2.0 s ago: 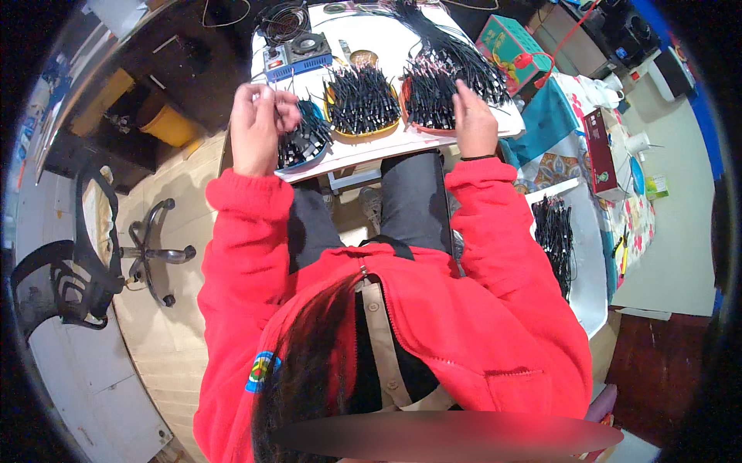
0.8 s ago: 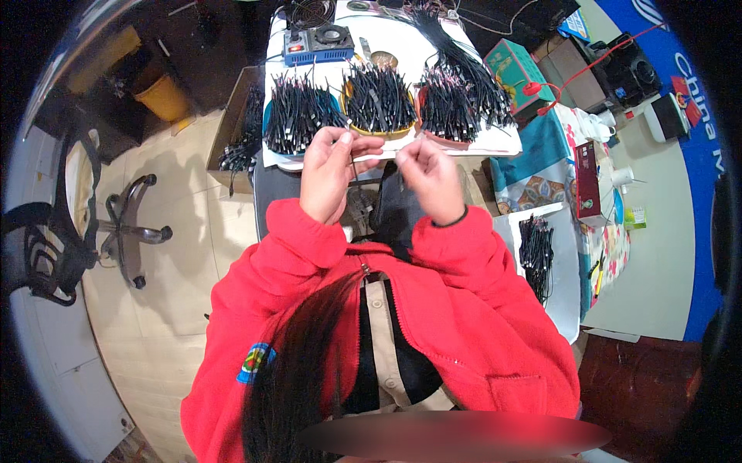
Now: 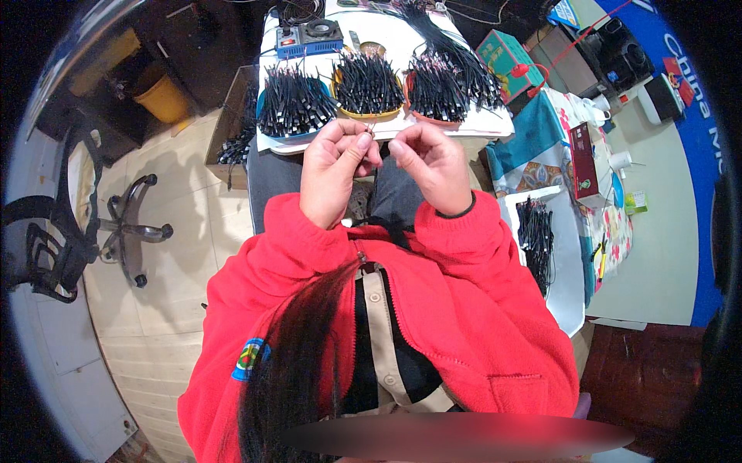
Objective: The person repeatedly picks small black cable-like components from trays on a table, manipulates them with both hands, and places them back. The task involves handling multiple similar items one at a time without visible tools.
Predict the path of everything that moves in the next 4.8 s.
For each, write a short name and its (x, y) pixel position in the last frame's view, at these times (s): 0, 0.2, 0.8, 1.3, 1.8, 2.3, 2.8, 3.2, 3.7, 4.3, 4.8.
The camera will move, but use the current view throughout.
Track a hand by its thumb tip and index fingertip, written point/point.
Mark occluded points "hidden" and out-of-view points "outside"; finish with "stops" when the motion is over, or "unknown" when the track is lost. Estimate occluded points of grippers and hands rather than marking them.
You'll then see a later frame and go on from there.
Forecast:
black cable bundle: (366, 148) (372, 150) (380, 165) (380, 168) (373, 163) (361, 160) (374, 171) (376, 171) (379, 174) (393, 177) (381, 166)
left hand: (365, 136)/(369, 132) (372, 141)/(376, 138) (378, 156)/(383, 158) (378, 163)/(389, 156) (374, 149)/(381, 147) (364, 136)/(372, 136) (372, 129)/(381, 121) (380, 142)/(386, 135) (381, 148)/(391, 150) (392, 175)/(401, 171) (386, 157)/(391, 160)
right hand: (390, 150)/(391, 147) (385, 140)/(385, 131) (395, 146)/(389, 140) (396, 142)/(390, 143) (460, 83)/(465, 86) (463, 84)/(467, 88) (382, 166)/(378, 162) (404, 137)/(404, 132) (406, 144)/(400, 142) (407, 151)/(395, 154) (469, 64)/(476, 66)

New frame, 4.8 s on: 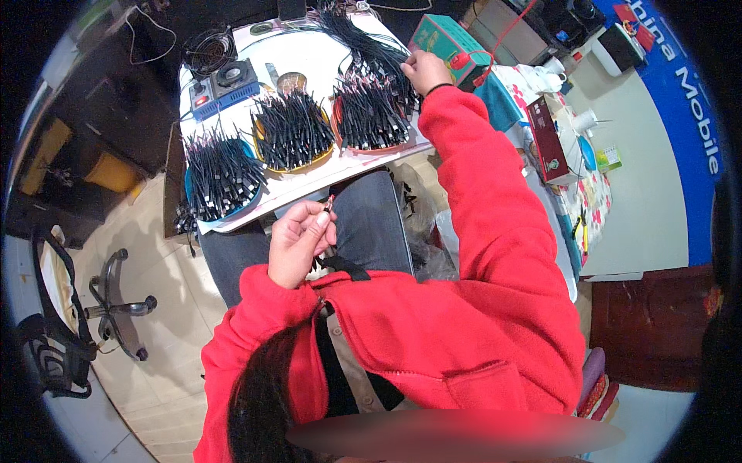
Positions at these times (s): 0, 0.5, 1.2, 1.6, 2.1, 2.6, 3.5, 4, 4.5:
black cable bundle: (323, 226) (325, 224) (308, 229) (247, 234) (302, 286) (326, 256) (331, 271) (328, 264) (335, 272)
left hand: (326, 215)/(332, 216) (327, 218)/(336, 223) (300, 189)/(316, 186) (216, 170)/(234, 162) (292, 254)/(305, 247) (317, 240)/(326, 230) (330, 261)/(341, 254) (326, 254)/(339, 250) (332, 265)/(345, 263)
right hand: (402, 66)/(411, 65) (398, 63)/(407, 63) (412, 39)/(415, 42) (305, 252)/(306, 246) (345, 208)/(340, 194) (331, 232)/(332, 222) (345, 236)/(328, 225) (340, 223)/(329, 215) (341, 247)/(325, 223)

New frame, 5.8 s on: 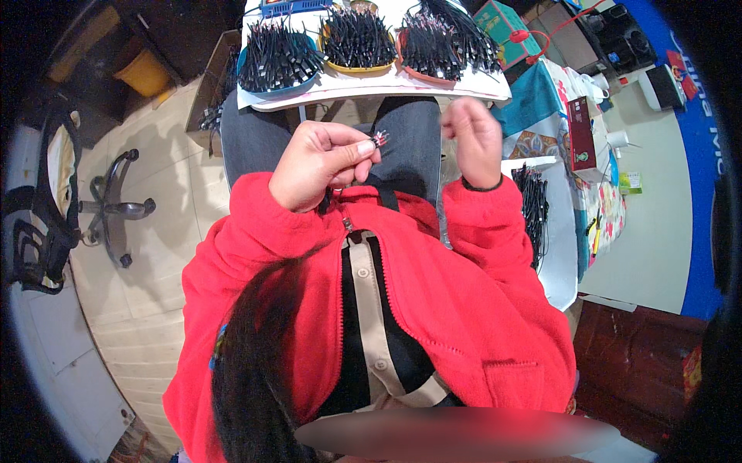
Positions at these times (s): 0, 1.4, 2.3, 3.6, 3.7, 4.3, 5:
black cable bundle: (371, 146) (389, 155) (388, 174) (386, 174) (387, 174) (385, 173) (369, 201)
left hand: (372, 146)/(378, 158) (383, 161)/(386, 153) (383, 176)/(389, 179) (379, 173)/(386, 172) (380, 174)/(385, 172) (381, 174)/(388, 168) (376, 160)/(396, 160)
right hand: (442, 112)/(433, 111) (403, 155)/(406, 150) (405, 172)/(407, 154) (400, 170)/(403, 161) (400, 170)/(402, 162) (402, 175)/(404, 162) (396, 161)/(404, 149)

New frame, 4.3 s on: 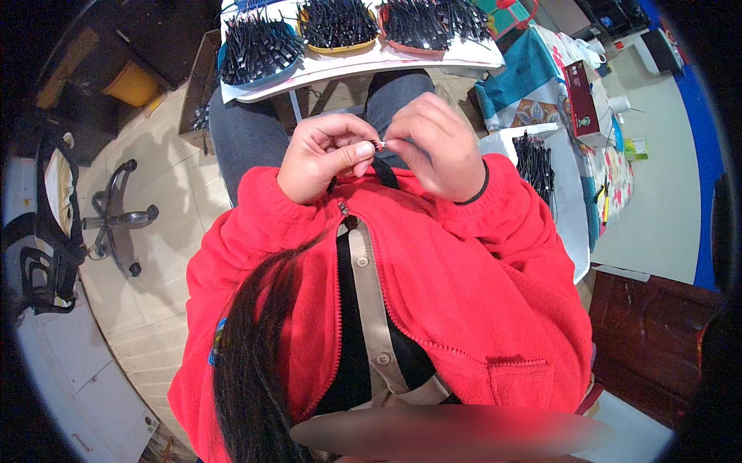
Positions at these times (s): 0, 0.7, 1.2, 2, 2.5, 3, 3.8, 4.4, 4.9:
black cable bundle: (374, 148) (357, 177) (353, 94) outside (312, 9) (312, 9) outside (257, 2) outside
left hand: (370, 150)/(377, 142) (360, 134)/(382, 132) (350, 85)/(361, 81) outside outside outside outside outside outside
right hand: (392, 148)/(392, 134) (381, 133)/(389, 120) (369, 85)/(370, 70) (337, 106)/(333, 112) (339, 114)/(340, 121) (340, 113)/(340, 118) (337, 120)/(338, 122) (335, 113)/(334, 111) (354, 80)/(350, 82)

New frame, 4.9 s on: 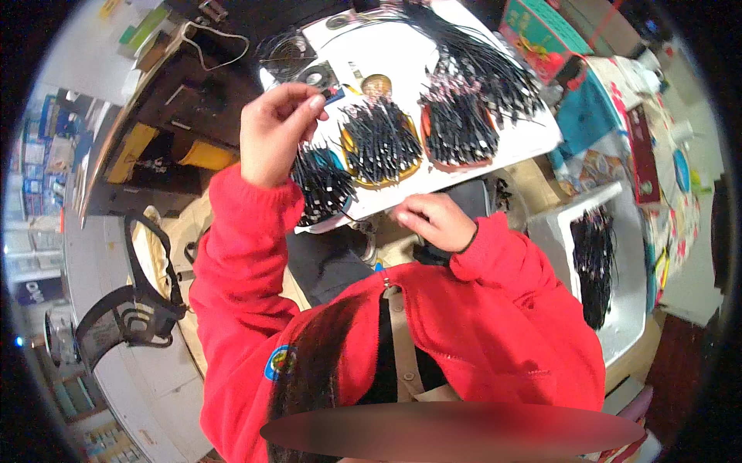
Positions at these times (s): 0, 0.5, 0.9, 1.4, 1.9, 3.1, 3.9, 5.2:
black cable bundle: (313, 122) (602, 271) (633, 224) (578, 236) hidden hidden hidden hidden
black cable bundle: hidden hidden hidden hidden (337, 151) (341, 236) (360, 249) (356, 230)
left hand: (317, 102)/(320, 97) (459, 215)/(468, 171) (374, 213)/(379, 202) (295, 172)/(292, 172) (277, 205)/(277, 201) (327, 206)/(336, 198) (362, 227)/(368, 220) (332, 214)/(340, 200)
right hand: (402, 221)/(400, 216) (600, 243)/(589, 236) (625, 244)/(631, 247) (586, 211)/(589, 210) (339, 158)/(355, 158) (359, 219)/(365, 214) (368, 210)/(364, 214) (366, 231)/(370, 230)

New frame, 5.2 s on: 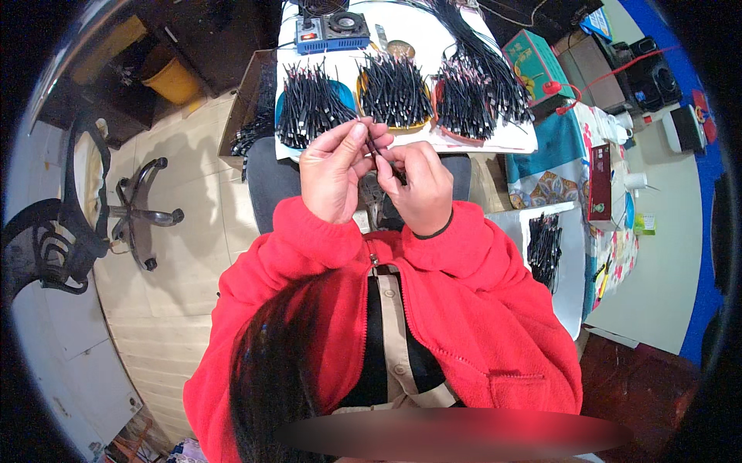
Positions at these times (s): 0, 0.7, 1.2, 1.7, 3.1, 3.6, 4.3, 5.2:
black cable bundle: (376, 153) (396, 205) (398, 213) (394, 187) (400, 213) (380, 185) (374, 194) (394, 204)
short black cable: hidden hidden hidden hidden (424, 195) (633, 206) hidden hidden
left hand: (358, 128)/(368, 120) (398, 189)/(402, 175) (400, 193)/(410, 191) (394, 184)/(399, 188) (404, 181)/(412, 179) (379, 163)/(389, 165) (377, 169)/(386, 172) (400, 172)/(408, 165)
right hand: (383, 159)/(393, 155) (413, 191)/(417, 182) (422, 183)/(414, 178) (460, 122)/(458, 120) (432, 181)/(432, 177) (631, 201)/(632, 205) (479, 100)/(487, 101) (432, 180)/(427, 174)

